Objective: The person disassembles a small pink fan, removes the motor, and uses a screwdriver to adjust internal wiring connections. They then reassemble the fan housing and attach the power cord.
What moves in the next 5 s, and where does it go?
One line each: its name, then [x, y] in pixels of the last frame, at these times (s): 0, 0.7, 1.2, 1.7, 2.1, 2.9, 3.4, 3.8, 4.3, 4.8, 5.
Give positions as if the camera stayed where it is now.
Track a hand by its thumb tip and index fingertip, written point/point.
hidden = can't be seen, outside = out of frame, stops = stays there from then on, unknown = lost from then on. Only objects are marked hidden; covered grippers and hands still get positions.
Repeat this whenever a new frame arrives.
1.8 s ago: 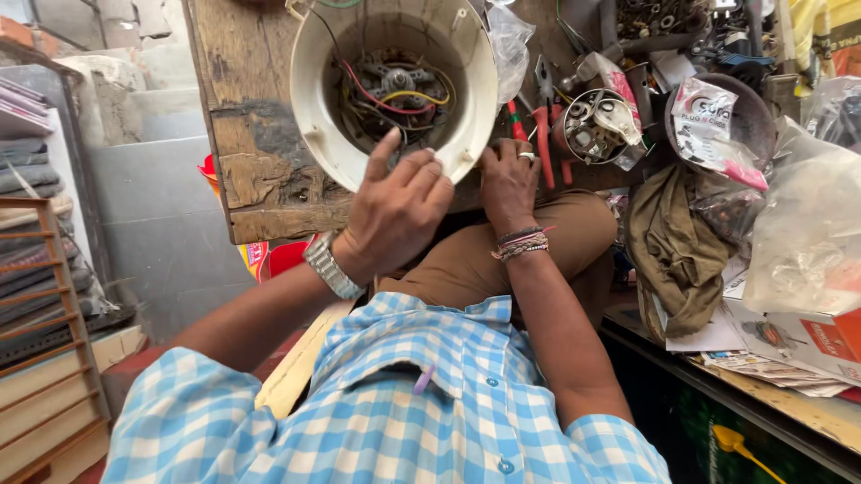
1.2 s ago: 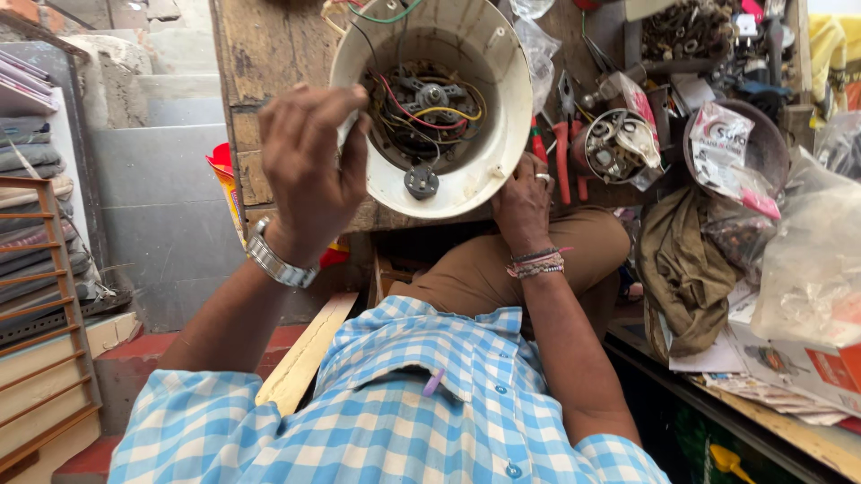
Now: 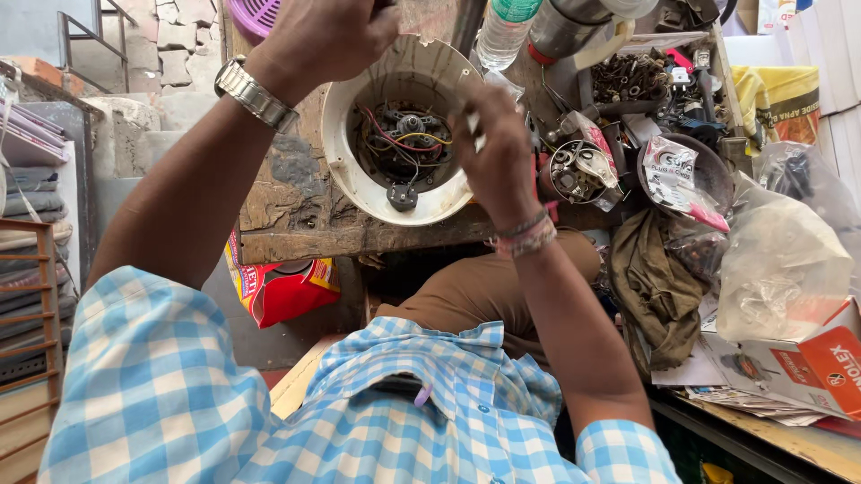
power cord with red and green wire ends: [411, 20] [458, 53] [374, 76] [380, 70] [384, 65] [365, 67] [361, 66] [361, 66] [375, 60] [367, 61] [362, 67]
left hand: [392, 17]/[376, 20] [386, 53]/[376, 29] [447, 139]/[448, 120] [435, 120]/[435, 126] [402, 142]/[411, 129] [428, 173]/[438, 160] [425, 183]/[435, 166] [429, 162]/[425, 153] [397, 140]/[397, 135] [407, 145]/[405, 149] [390, 178]/[403, 170]
right hand: [453, 111]/[453, 87] [624, 34]/outside [446, 150]/[452, 132] [330, 240]/[316, 232] [309, 234]/[313, 233] [473, 152]/[472, 137] [456, 176]/[447, 167] [449, 174]/[442, 163] [458, 106]/[456, 96] [441, 111]/[440, 100] [425, 133]/[420, 119]

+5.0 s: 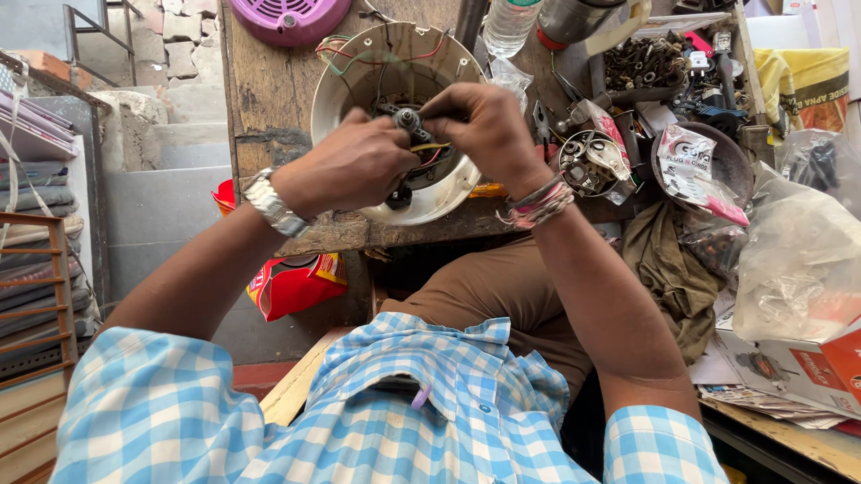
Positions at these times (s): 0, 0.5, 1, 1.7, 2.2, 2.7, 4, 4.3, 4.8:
left hand: [393, 173]/[406, 164] [395, 136]/[391, 129] [384, 133]/[384, 133] [394, 138]/[391, 132] [395, 138]/[394, 134] [400, 142]/[393, 137] stops
right hand: [429, 125]/[424, 110] [423, 143]/[420, 132] [424, 134]/[422, 132] [424, 145]/[419, 129] stops

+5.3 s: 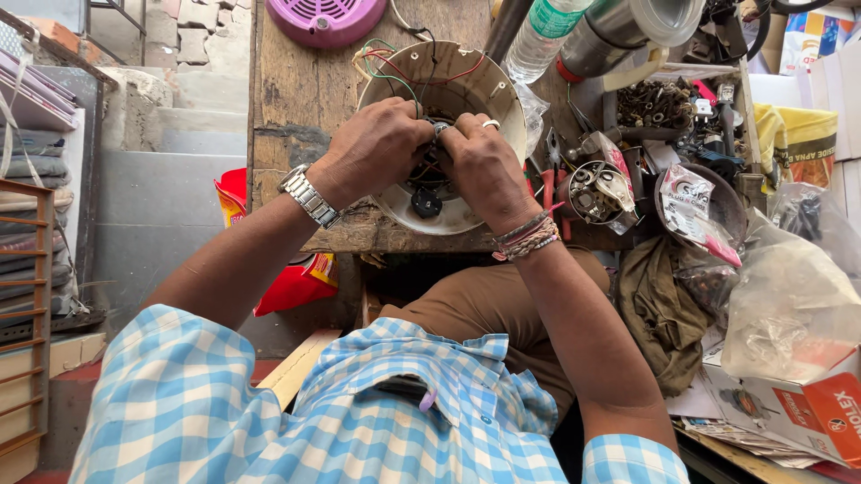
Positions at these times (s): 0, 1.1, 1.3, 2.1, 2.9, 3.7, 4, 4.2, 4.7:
small yellow screwdriver: hidden hidden hidden hidden hidden [534, 112] [484, 158] [471, 138] [460, 138]
right hand: [444, 153]/[446, 144] [448, 160]/[442, 152] [445, 158]/[439, 149] [577, 121]/[576, 121] [559, 130]/[563, 128] [558, 147]/[529, 90] [505, 145]/[496, 133] [490, 134]/[489, 125] [475, 137]/[475, 123]

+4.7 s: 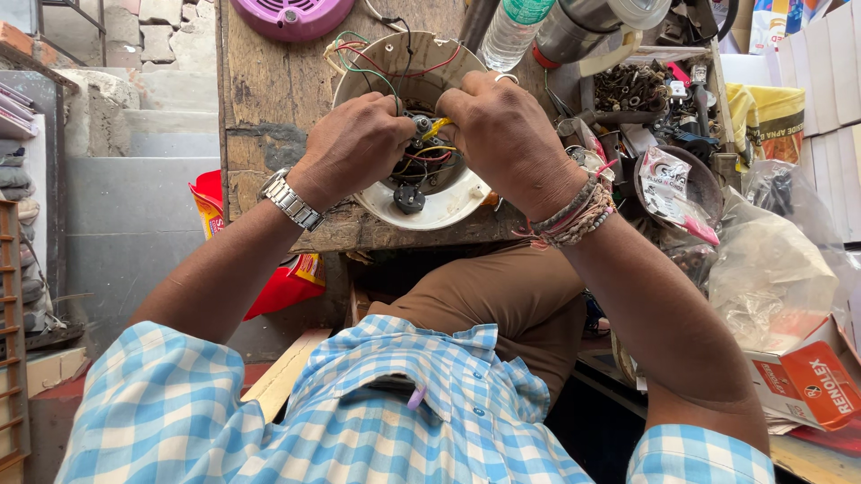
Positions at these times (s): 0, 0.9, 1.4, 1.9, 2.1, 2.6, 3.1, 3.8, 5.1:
right hand: [451, 127]/[450, 113] [427, 124]/[444, 99] [426, 118]/[443, 100] [433, 123]/[445, 97] [422, 111]/[433, 96] [421, 127]/[413, 67] [425, 134]/[414, 80] [418, 136]/[406, 85] [413, 138]/[401, 80]

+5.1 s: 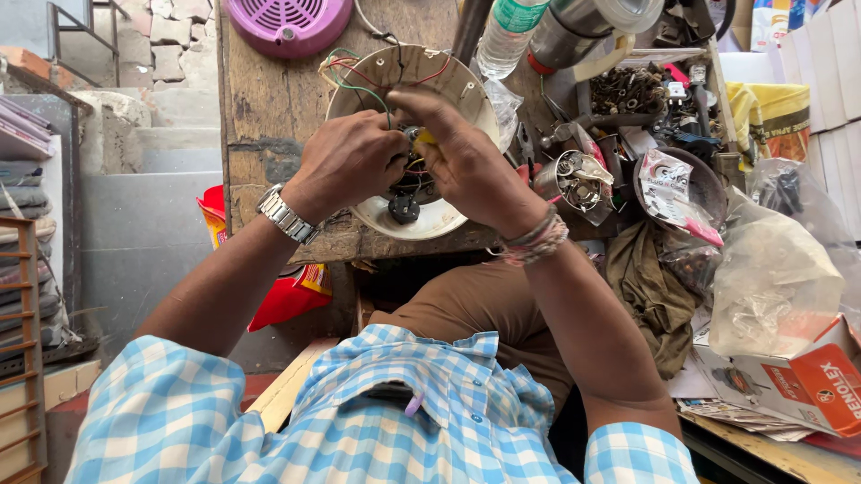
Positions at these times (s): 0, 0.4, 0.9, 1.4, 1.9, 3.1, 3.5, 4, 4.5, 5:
white plastic motor housing: [412, 141] [412, 141] [412, 141] [412, 141] [412, 141] [404, 141] [425, 132] stops
small yellow screwdriver: [425, 137] [422, 143] [429, 141] [424, 142] [420, 142] [518, 144] hidden hidden hidden hidden
power cord with red and green wire ends: [355, 78] [355, 75] [355, 75] [354, 77] [356, 78] [393, 72] [393, 72] [393, 72] [421, 59] [424, 82]
left hand: [402, 162]/[396, 155] [406, 163]/[392, 155] [403, 161]/[393, 155] [406, 162]/[395, 157] [399, 162]/[390, 154] [322, 123]/[324, 98] [346, 84]/[357, 65] [362, 83]/[369, 59] [397, 88]/[383, 28] [415, 119]/[406, 71]
right hand: [411, 150]/[397, 94] [412, 152]/[402, 98] [413, 148]/[403, 99] [417, 148]/[396, 92] [417, 154]/[393, 107] [512, 176]/[514, 150] [501, 197]/[496, 175] [524, 155]/[519, 136] [478, 115]/[473, 87] [470, 64]/[483, 32]

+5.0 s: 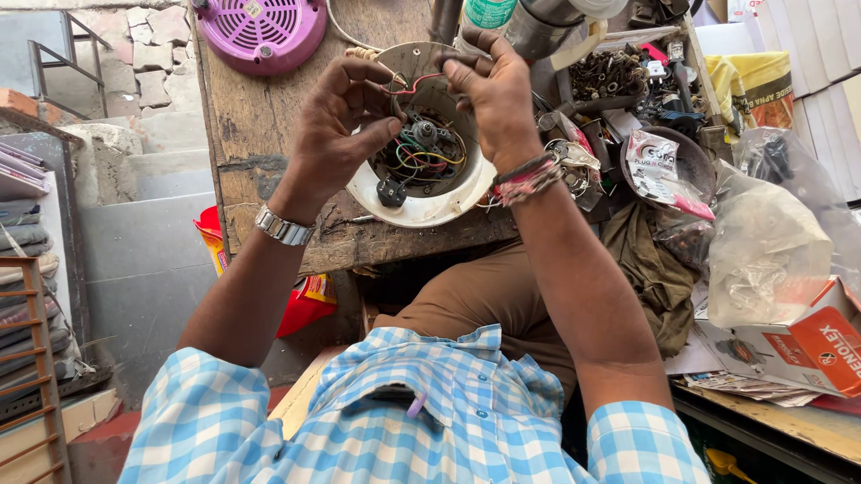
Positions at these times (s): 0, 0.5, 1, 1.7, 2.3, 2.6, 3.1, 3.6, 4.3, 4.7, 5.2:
power cord with red and green wire ends: [404, 87] [403, 80] [385, 67] [399, 56] [389, 53] [385, 49] [367, 66] stops
left hand: [399, 124]/[386, 77] [378, 115]/[380, 81] [364, 93]/[347, 63] [400, 88]/[389, 39] [334, 58]/[337, 32] [334, 61]/[326, 23] [415, 172]/[411, 159] [394, 159]/[393, 157] [336, 151]/[316, 120] stops
right hand: [449, 64]/[459, 32] [461, 59]/[465, 32] [474, 42]/[475, 32] [440, 132]/[440, 104] [443, 182]/[440, 154] [479, 128]/[475, 120] [439, 163]/[435, 146] [413, 166]/[409, 149] [401, 162]/[398, 159] stops

